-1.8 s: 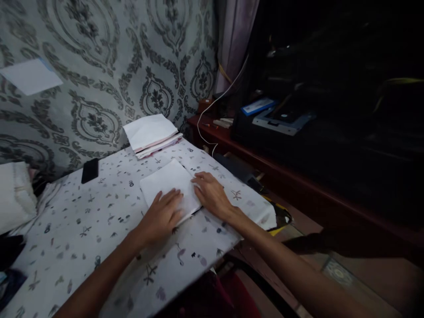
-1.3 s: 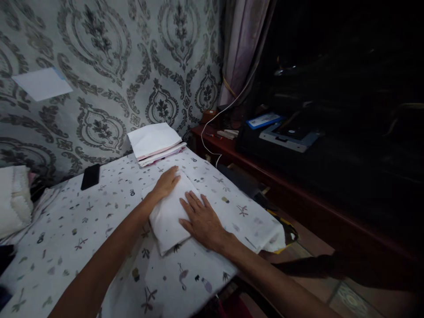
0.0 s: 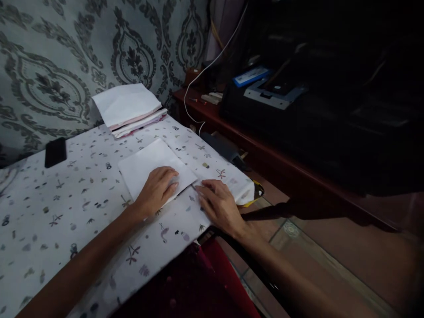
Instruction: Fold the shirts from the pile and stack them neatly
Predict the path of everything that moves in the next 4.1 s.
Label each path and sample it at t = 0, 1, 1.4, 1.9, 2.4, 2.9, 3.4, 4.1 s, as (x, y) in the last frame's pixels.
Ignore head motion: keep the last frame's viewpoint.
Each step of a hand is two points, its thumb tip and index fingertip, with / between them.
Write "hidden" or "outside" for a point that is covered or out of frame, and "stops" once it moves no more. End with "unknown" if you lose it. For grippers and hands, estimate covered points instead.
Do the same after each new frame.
white folded shirt: (156, 171) (156, 171) (156, 171) (157, 175) (157, 175) (159, 173) (162, 178) (165, 178)
left hand: (176, 182)/(180, 176) (169, 220)/(171, 196) (122, 223)/(129, 221) (144, 222)/(135, 230) (138, 226)/(139, 229) (121, 180)/(124, 180) (121, 164)/(119, 164) (122, 186)/(122, 186)
right hand: (201, 195)/(194, 187) (198, 190)/(194, 188) (158, 214)/(146, 208) (146, 211)/(144, 212) (147, 216)/(144, 215) (140, 223)/(136, 223) (152, 167)/(152, 156) (161, 150)/(166, 147)

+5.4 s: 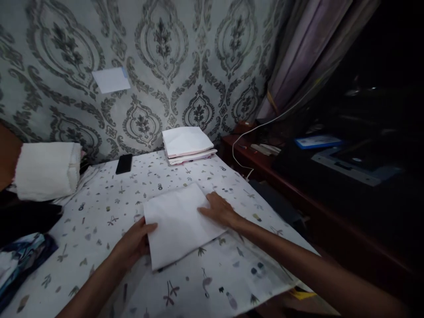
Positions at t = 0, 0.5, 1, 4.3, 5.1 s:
white folded shirt: (183, 223) (187, 181) (185, 139) (180, 140) (180, 140)
cream sleeveless top with lace trim: (48, 170) (48, 170) (48, 170) (119, 221) (127, 215)
left hand: (160, 223)/(158, 215) (165, 177)/(158, 163) (175, 138)/(171, 133) (72, 215)/(71, 216) (68, 200)/(65, 200)
right hand: (201, 208)/(205, 205) (206, 164)/(203, 155) (200, 133)/(197, 128) (158, 194)/(163, 197) (160, 189)/(161, 176)

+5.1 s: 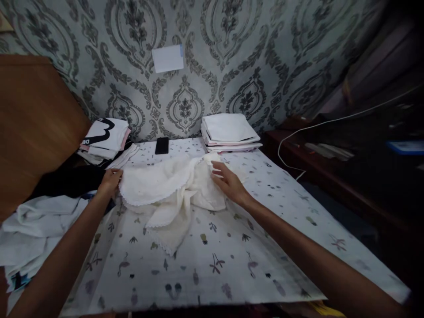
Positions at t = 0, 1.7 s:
cream sleeveless top with lace trim: (174, 191) (175, 211)
left hand: (125, 169)/(122, 168) (100, 232)/(103, 212)
right hand: (211, 173)/(209, 161) (263, 213)/(256, 204)

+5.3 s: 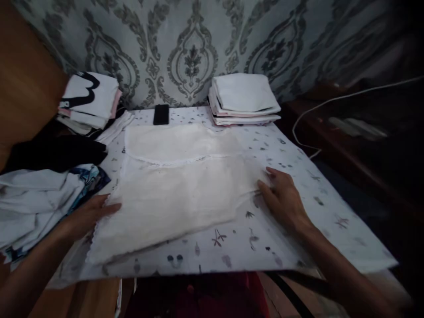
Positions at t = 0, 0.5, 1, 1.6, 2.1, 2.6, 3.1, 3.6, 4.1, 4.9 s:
cream sleeveless top with lace trim: (179, 185) (172, 187) (180, 186) (174, 190) (184, 188) (180, 189) (175, 184) (176, 178) (169, 189) (180, 193)
left hand: (124, 207)/(124, 201) (125, 219)/(125, 208) (125, 204)/(115, 206) (118, 189)/(115, 183) (164, 149)/(159, 139) (162, 142)/(159, 133) (143, 132)/(142, 125) (135, 124)/(134, 125) (128, 161)/(135, 161) (141, 149)/(145, 143)
right hand: (259, 181)/(263, 168) (248, 200)/(248, 190) (259, 177)/(255, 172) (264, 176)/(257, 171) (236, 137)/(237, 138) (197, 139)/(193, 133) (200, 129)/(195, 124) (203, 127)/(201, 125) (210, 157)/(204, 157) (220, 146)/(220, 137)

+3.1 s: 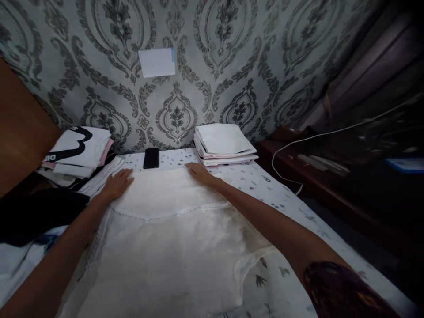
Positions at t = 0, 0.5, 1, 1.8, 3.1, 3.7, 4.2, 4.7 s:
cream sleeveless top with lace trim: (166, 237) (167, 232) (159, 247) (172, 253) (171, 253) (165, 245) (169, 234) (175, 236)
left hand: (132, 177)/(131, 169) (123, 172)/(122, 173) (111, 216)/(119, 213) (127, 202)/(132, 193) outside/(106, 293) outside/(67, 316) (75, 281)/(81, 253) unknown
right hand: (189, 171)/(184, 166) (192, 170)/(189, 169) (202, 203)/(196, 204) (210, 190)/(209, 180) (252, 269)/(241, 249) (267, 257)/(254, 248) (248, 250)/(243, 240) (217, 280)/(229, 282)

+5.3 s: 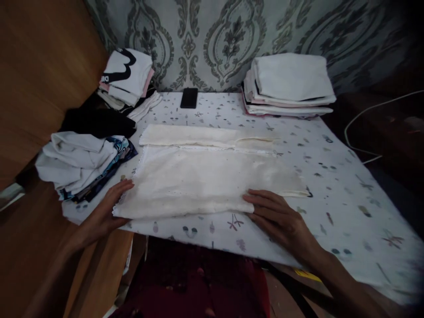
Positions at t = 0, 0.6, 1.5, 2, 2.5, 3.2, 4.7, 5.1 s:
cream sleeveless top with lace trim: (202, 175) (199, 151) (198, 154) (200, 155) (196, 156) (205, 153) stops
left hand: (131, 212)/(134, 185) (138, 150)/(141, 154) (141, 151)/(140, 151) unknown
right hand: (252, 214)/(242, 211) (243, 154)/(243, 162) (248, 158)/(252, 158) (304, 165)/(301, 171) (303, 169)/(295, 163) (249, 162)/(251, 167) (240, 143)/(234, 148) (189, 138)/(196, 128)

